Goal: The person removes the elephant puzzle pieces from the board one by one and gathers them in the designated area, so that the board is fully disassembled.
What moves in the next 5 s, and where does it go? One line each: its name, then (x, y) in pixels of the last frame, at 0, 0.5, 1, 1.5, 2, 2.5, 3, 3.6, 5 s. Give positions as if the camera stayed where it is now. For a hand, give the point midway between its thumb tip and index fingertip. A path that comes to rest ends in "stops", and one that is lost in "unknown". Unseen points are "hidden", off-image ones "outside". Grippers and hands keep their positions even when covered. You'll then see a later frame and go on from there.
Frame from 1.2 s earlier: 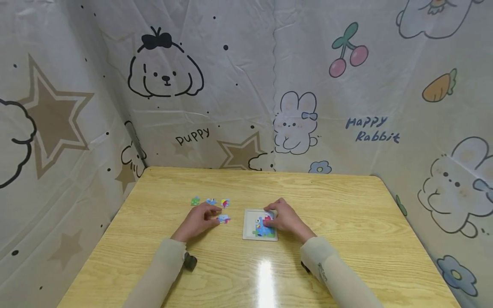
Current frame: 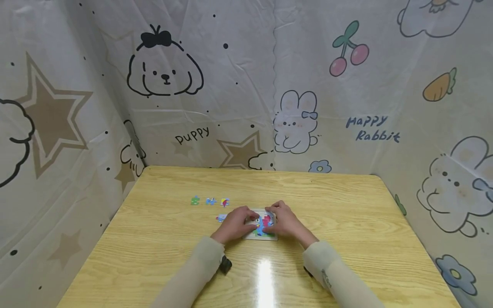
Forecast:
blue puzzle piece with elephant eye: (261, 223) (261, 223) (261, 222) (260, 220) (258, 220) (249, 215) (228, 215) (208, 214) (208, 217)
left hand: (258, 220) (258, 219) (259, 219) (259, 217) (258, 217) (248, 212) (228, 212) (208, 210) (208, 213)

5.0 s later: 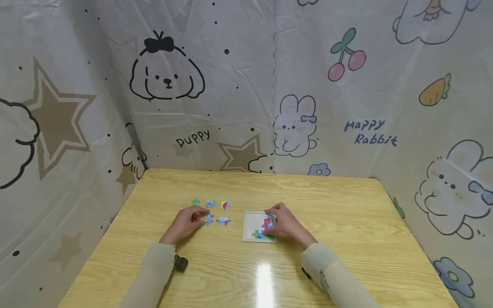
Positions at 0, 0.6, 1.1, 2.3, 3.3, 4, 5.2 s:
blue and green puzzle piece: (259, 234) (259, 234) (259, 234) (259, 234) (261, 233) (252, 228) (205, 219)
left hand: (208, 215) (215, 214) (246, 225) (257, 230) (260, 230) (250, 225) (207, 217)

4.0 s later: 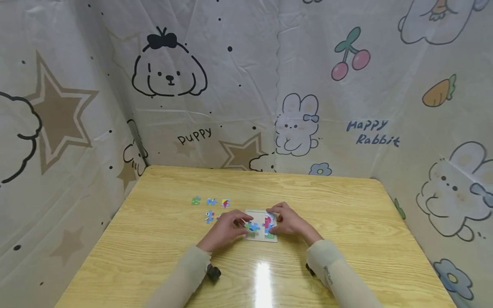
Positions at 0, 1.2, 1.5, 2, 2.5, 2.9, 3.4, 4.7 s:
blue and green puzzle piece: (253, 227) (206, 216) (201, 217) (194, 216) stops
left hand: (251, 223) (208, 215) (201, 213) (194, 212) (193, 212) (193, 212) (195, 211) (258, 216)

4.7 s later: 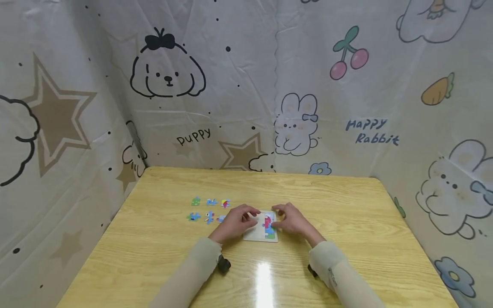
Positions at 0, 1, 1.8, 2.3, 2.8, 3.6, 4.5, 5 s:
pale blue and pink corner puzzle piece: (270, 216) (270, 217) (270, 216) (270, 216) (270, 216) (269, 215) (264, 216) (251, 216)

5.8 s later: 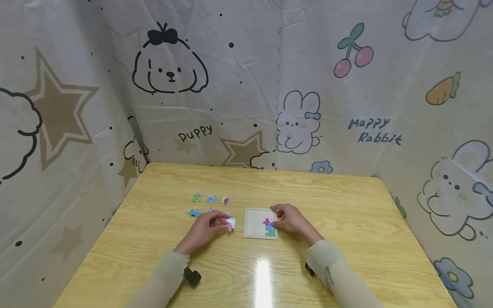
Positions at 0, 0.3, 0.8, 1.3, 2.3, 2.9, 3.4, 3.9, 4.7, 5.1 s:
pale blue and pink corner puzzle piece: (230, 224) (226, 228) (224, 231) stops
left hand: (230, 220) (226, 224) (223, 227) (221, 229) (221, 230) (220, 229) (234, 223) (259, 222) (267, 219) (268, 220)

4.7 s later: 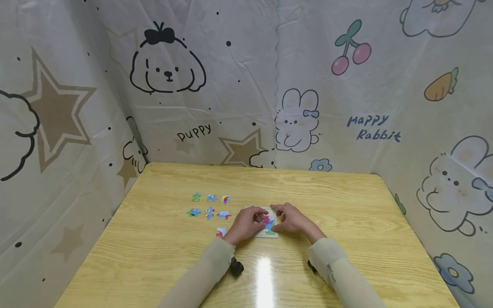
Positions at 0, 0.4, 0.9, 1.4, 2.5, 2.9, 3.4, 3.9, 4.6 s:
pink-red and blue puzzle piece: (268, 221) (268, 221) (268, 220) (268, 219) (243, 220) (224, 221) (211, 225) (206, 227) (206, 229)
left hand: (266, 218) (267, 219) (268, 218) (268, 216) (242, 216) (224, 218) (212, 223) (206, 226) (206, 227)

